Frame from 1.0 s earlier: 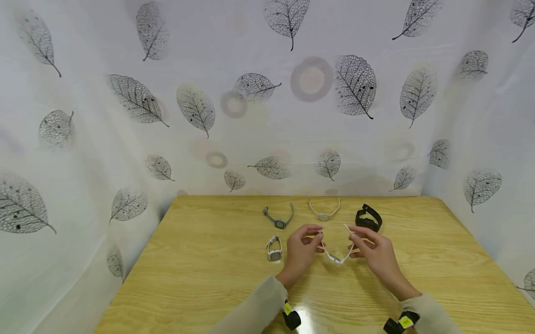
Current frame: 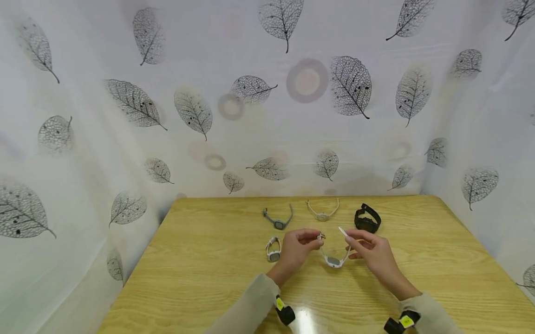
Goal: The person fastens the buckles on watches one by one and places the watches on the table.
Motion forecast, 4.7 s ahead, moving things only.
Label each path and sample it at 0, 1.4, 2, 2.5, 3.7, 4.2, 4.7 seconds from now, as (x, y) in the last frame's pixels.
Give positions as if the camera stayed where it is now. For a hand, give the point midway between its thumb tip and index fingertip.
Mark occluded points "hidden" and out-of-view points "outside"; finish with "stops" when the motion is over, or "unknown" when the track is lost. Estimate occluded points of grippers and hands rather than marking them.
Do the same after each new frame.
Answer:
right hand: (346, 236) (335, 239) (331, 241) (332, 243) stops

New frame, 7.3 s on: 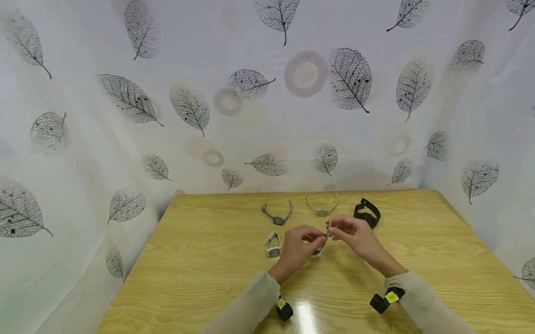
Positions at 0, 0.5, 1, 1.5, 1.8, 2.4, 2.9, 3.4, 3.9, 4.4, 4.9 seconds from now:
right hand: (329, 227) (329, 228) (327, 230) (330, 225) (331, 225) (328, 233) (330, 240) (328, 238) stops

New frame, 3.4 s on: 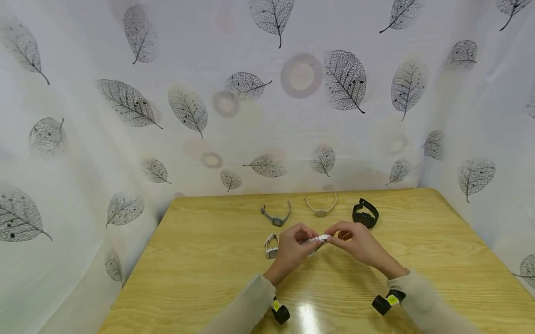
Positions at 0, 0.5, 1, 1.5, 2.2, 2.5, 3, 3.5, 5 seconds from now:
left hand: (317, 241) (318, 241) (317, 240) (316, 241) (316, 244) (318, 241) (317, 241) (311, 229) (315, 239)

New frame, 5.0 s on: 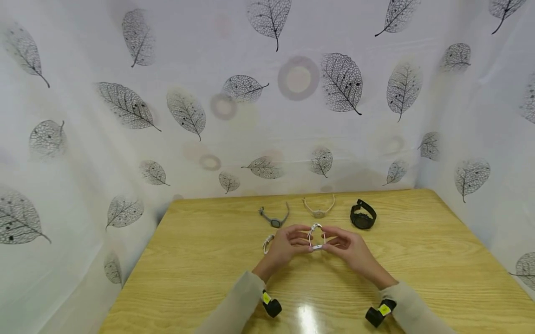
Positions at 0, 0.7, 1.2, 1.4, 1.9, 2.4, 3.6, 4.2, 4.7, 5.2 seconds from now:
left hand: (313, 239) (314, 240) (316, 240) (318, 241) (318, 241) (318, 244) (318, 244) (318, 241) (326, 223) (334, 218)
right hand: (322, 238) (323, 240) (325, 239) (325, 239) (325, 240) (325, 242) (325, 243) (331, 237) (350, 228) (364, 222)

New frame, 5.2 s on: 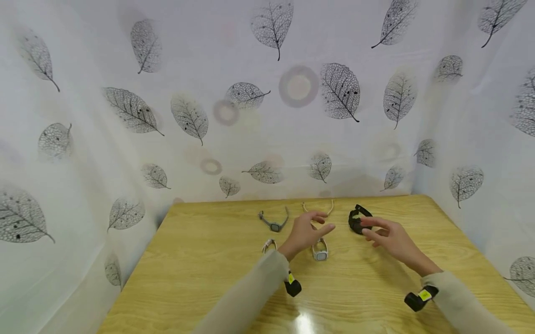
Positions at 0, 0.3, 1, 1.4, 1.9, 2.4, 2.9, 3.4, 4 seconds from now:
left hand: (333, 222) (341, 215) (350, 208) (354, 209) (353, 211) (354, 214) (354, 216) (355, 215) (354, 211)
right hand: (362, 226) (370, 219) (376, 213) (374, 212) (372, 212) (369, 215) (368, 217) (369, 216) (372, 210)

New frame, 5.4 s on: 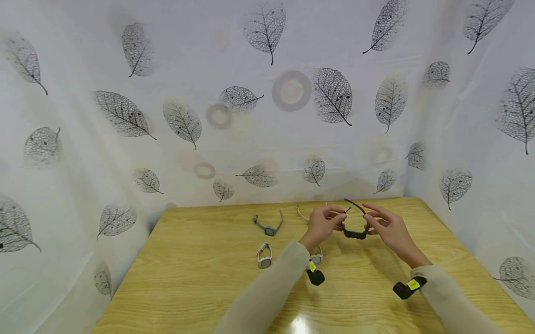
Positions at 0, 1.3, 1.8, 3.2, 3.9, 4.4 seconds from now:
black wristwatch: (355, 232) (349, 240) (346, 240) (343, 241) (340, 240) (337, 238)
right hand: (365, 211) (360, 220) (357, 224) (353, 226) stops

